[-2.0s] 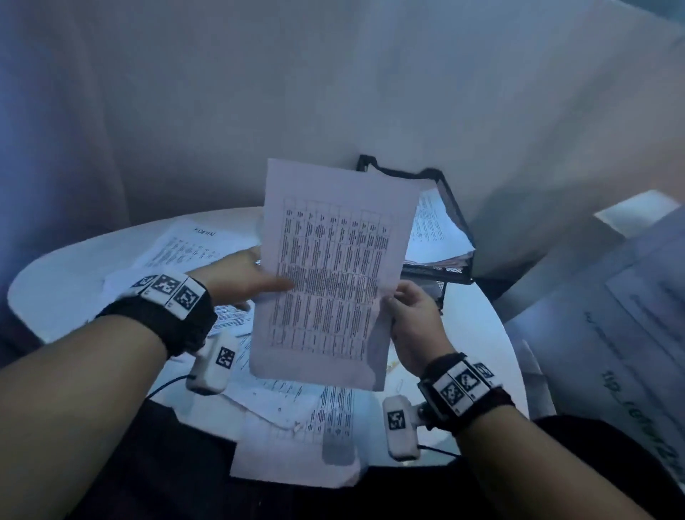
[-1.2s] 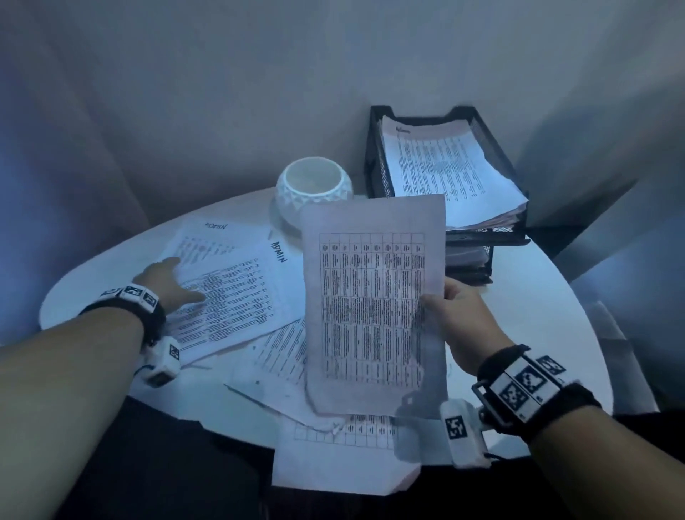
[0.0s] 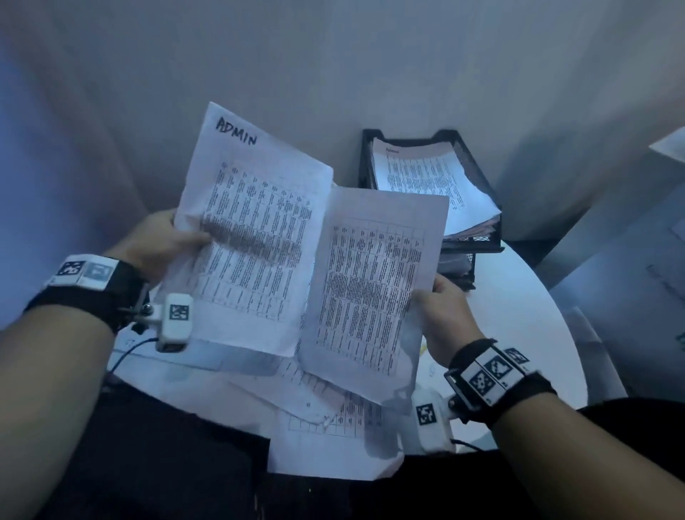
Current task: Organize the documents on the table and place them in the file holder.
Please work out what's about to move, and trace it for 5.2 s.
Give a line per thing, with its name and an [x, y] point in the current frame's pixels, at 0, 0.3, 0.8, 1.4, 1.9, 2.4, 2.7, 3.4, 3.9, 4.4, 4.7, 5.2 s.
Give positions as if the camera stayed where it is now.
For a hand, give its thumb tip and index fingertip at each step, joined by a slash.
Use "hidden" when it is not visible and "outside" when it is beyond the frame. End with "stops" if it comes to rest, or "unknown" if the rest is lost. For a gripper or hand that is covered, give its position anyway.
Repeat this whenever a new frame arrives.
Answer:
printed sheet without heading: [371, 292] [420, 237] hidden hidden hidden hidden hidden hidden hidden hidden hidden hidden
sheet with bold ADMIN heading: [252, 234] [335, 267] [230, 222] [207, 233] [232, 225] [289, 239] [244, 243] [271, 210] [350, 268] [362, 295] stops
hole-punched printed sheet: [294, 391] [294, 391] [294, 391] [279, 345] [312, 323] [364, 221] hidden hidden hidden hidden hidden hidden
printed sheet marked IT: [334, 434] [334, 434] [334, 434] [334, 434] [334, 434] [334, 434] [334, 434] [374, 336] hidden hidden hidden hidden
sheet marked Admin and 21: [161, 348] [161, 348] [161, 348] [161, 348] [161, 348] [161, 348] [161, 348] [161, 348] [161, 348] [161, 348] [205, 294] [196, 256]
left hand: [207, 243]/[215, 241] [286, 269]/[288, 265] [192, 230]/[187, 200] [184, 238]/[187, 247] [203, 226]/[206, 231] [244, 240]/[234, 219] [217, 248]/[224, 243] [232, 228]/[242, 216] [307, 269]/[296, 244] [190, 280]/[181, 278] [177, 303]/[145, 295] [169, 273]/[170, 276]
right hand: [411, 298]/[395, 280] [393, 293]/[378, 276] [378, 331]/[380, 329] [342, 328]/[347, 334] [353, 285]/[356, 290] [365, 281]/[358, 272] [387, 343]/[393, 342] [416, 278]/[411, 286] [395, 273]/[395, 262] [401, 300]/[394, 287] stops

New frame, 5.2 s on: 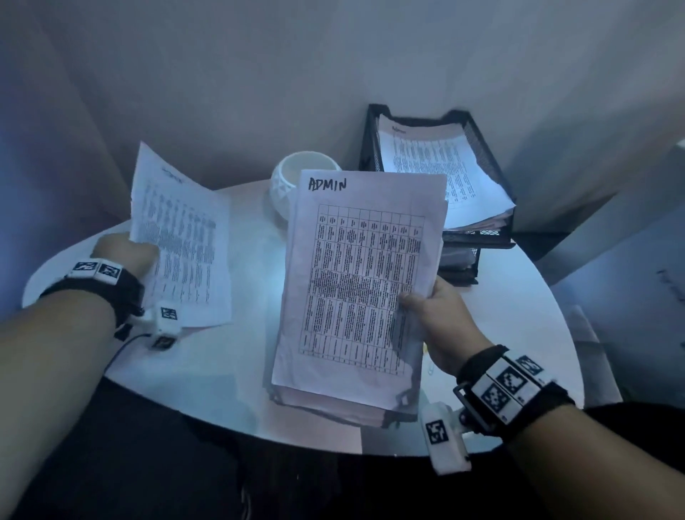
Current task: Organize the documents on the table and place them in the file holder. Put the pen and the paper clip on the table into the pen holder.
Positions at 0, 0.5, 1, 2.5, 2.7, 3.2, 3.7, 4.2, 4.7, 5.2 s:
sheet with bold ADMIN heading: [361, 289] [398, 281] hidden hidden hidden hidden hidden hidden hidden hidden
sheet marked Admin and 21: [180, 238] hidden [425, 317] [237, 248] [261, 264] [366, 304] [355, 315] [424, 278] [408, 252] [401, 248]
left hand: [149, 254]/[150, 257] [241, 231]/[244, 231] [315, 271]/[306, 259] [212, 214]/[215, 199] [218, 226]/[218, 215] [230, 236]/[229, 238] [201, 235]/[198, 239] [198, 243]/[195, 246] stops
right hand: [403, 297]/[396, 282] [419, 298]/[410, 274] [448, 272]/[422, 261] [363, 328]/[362, 322] [353, 334]/[350, 337] [394, 370]/[390, 365] [377, 385]/[370, 377] [429, 315]/[424, 314] [428, 270]/[428, 260] [408, 270]/[401, 262]

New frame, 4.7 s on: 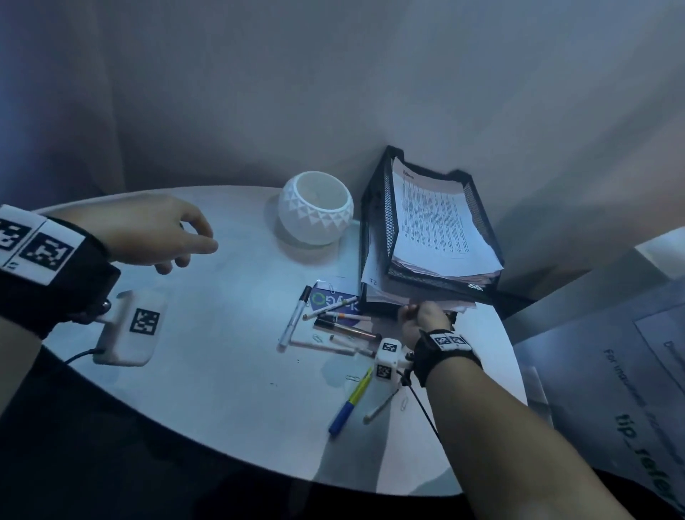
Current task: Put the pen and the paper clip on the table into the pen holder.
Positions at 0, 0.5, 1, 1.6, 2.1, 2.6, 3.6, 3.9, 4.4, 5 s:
white faceted pen holder: [316, 208] [316, 208] [316, 208] [316, 214] [305, 237] [296, 302] [265, 307] [267, 310] [230, 292] [235, 295]
short white pencil: [382, 404] [382, 404] [382, 404] [382, 404] [382, 404] [384, 405] hidden hidden [258, 458] [266, 388]
short white pencil: [353, 345] [353, 345] [353, 345] [353, 345] [353, 345] [353, 345] [348, 344] [356, 321] [304, 392] [286, 392]
left hand: [220, 239]/[213, 239] [222, 241]/[215, 241] [219, 237]/[212, 237] [230, 240]/[228, 232] [283, 274]/[301, 255] [272, 322]/[267, 313] [250, 323]/[245, 312] [252, 328]/[249, 315] [222, 307]/[214, 293] [223, 310]/[215, 296]
right hand: [416, 310]/[417, 300] [399, 306]/[392, 297] [316, 254]/[323, 217] [325, 236]/[328, 235] [320, 275]/[321, 260] [406, 395]/[392, 381] [366, 349]/[369, 355] [375, 328]/[375, 339] [298, 421]/[309, 391] [292, 404]/[304, 406]

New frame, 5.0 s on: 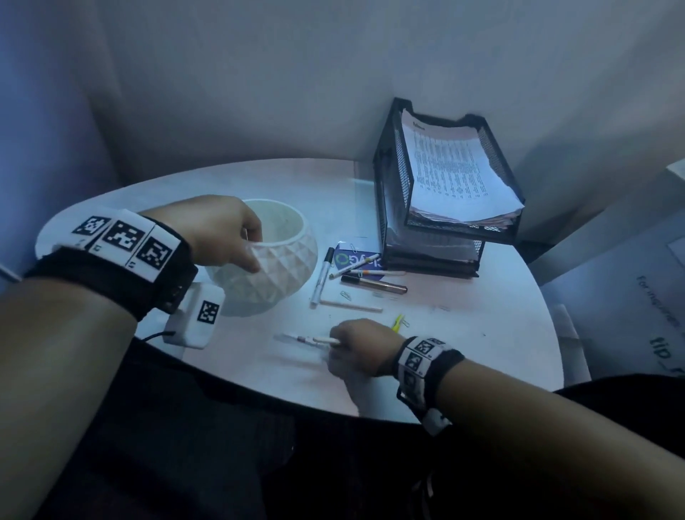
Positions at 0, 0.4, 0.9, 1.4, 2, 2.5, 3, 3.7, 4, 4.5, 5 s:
white faceted pen holder: [268, 251] [283, 257] [311, 270] [278, 232] [275, 229] [271, 232] [287, 246] [277, 233] [273, 233] [283, 242] [290, 252]
yellow and blue pen: [397, 324] [397, 324] [397, 324] [397, 324] [397, 324] [397, 324] [397, 324] [397, 324] [397, 324] [397, 324] [382, 283]
short white pencil: [305, 340] [411, 211] hidden hidden hidden hidden hidden hidden hidden hidden hidden
short white pencil: [324, 340] [401, 209] [335, 261] hidden hidden hidden hidden hidden hidden hidden hidden
short white pencil: [351, 306] [351, 306] [351, 306] [351, 306] hidden hidden [348, 199] hidden hidden hidden hidden
short white pencil: [381, 272] [381, 272] hidden hidden hidden [369, 262] [356, 183] hidden hidden hidden hidden
short white pencil: [354, 267] [354, 267] [354, 267] [354, 267] [354, 267] [354, 267] [354, 267] [354, 267] [342, 269] [363, 308] hidden
left hand: [258, 268]/[250, 256] [272, 278]/[266, 264] [295, 291]/[295, 277] [266, 255]/[259, 243] [267, 250]/[262, 238] [264, 251]/[260, 239] [276, 265]/[275, 250] [266, 253]/[264, 239] [263, 254]/[260, 241] [272, 260]/[270, 247] [278, 268]/[277, 254]
right hand: [330, 352]/[342, 352] [398, 227]/[391, 227] [341, 223]/[344, 217] [346, 298]/[340, 291] [371, 264]/[373, 271] [374, 270]/[377, 273] [357, 178]/[358, 170] [355, 263]/[342, 262] [358, 267]/[350, 272] [382, 318]/[371, 314] [377, 298]/[379, 294]

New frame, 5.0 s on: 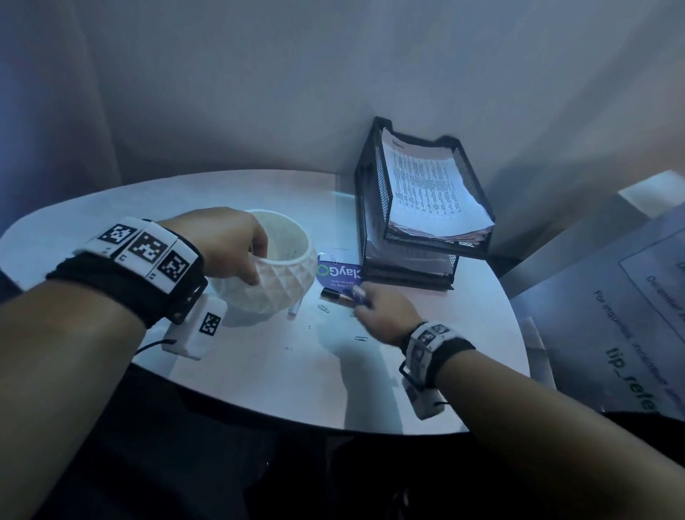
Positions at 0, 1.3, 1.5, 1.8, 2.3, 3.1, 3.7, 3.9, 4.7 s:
white faceted pen holder: [270, 263] [263, 241] [263, 227] [257, 231] [276, 202] [278, 230] [275, 252] [278, 258] [275, 246]
yellow and blue pen: [361, 295] [257, 207] [258, 203] [257, 206] [276, 185] [285, 217] [257, 202] [264, 204] hidden
white marker with black cap: [294, 309] [294, 309] [294, 309] [294, 309] [272, 274] [287, 191] hidden hidden hidden
dark marker: [338, 297] [338, 297] [330, 296] [312, 269] [297, 282] [315, 180] [276, 212] [277, 217] [278, 238]
left hand: [258, 279]/[257, 265] [253, 262]/[254, 247] [249, 251]/[251, 238] [246, 252]/[248, 238] [251, 235]/[256, 223] [263, 255]/[270, 242] [260, 262]/[267, 253] [266, 266]/[275, 255] [258, 266]/[267, 253]
right hand: [355, 309]/[357, 306] [345, 297]/[340, 288] [347, 305]/[343, 300] [322, 280]/[315, 277] [290, 283]/[298, 281] [306, 167]/[306, 166] [281, 200]/[278, 187] [275, 202]/[279, 195] [330, 202]/[333, 203]

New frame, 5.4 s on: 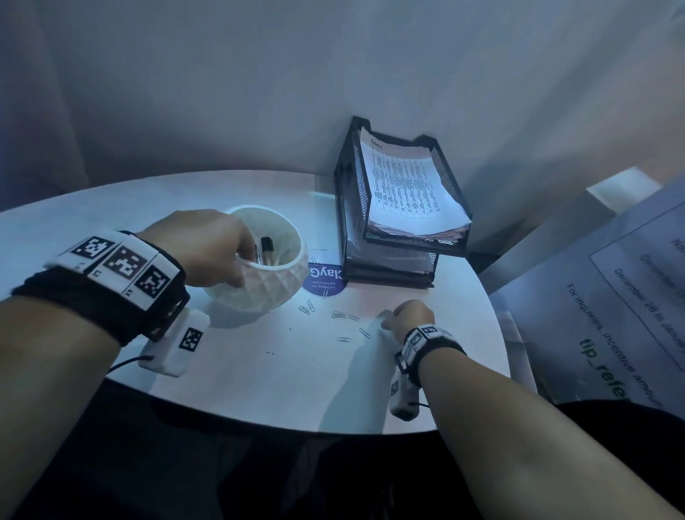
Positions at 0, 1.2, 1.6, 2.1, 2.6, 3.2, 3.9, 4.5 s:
white faceted pen holder: [259, 259] [265, 260] [266, 275] [277, 280] [284, 280] [278, 276] [272, 275] [268, 272]
dark marker: [268, 250] [273, 250] [275, 264] [288, 270] [292, 271] [286, 267] [280, 265] [274, 262]
metal paper clip: hidden [400, 346] [403, 355] [381, 339] [331, 248] hidden hidden hidden
left hand: [244, 281]/[249, 267] [247, 278]/[254, 265] [247, 293]/[255, 281] [259, 300]/[268, 285] [264, 302]/[273, 286] [260, 296]/[269, 279] [257, 294]/[263, 279] [258, 291]/[264, 273]
right hand: [390, 321]/[396, 321] [402, 346]/[395, 348] [405, 354]/[398, 357] [382, 335]/[383, 333] [330, 251]/[330, 241] [397, 310]/[395, 317] [367, 326]/[359, 328] [366, 338]/[365, 344]

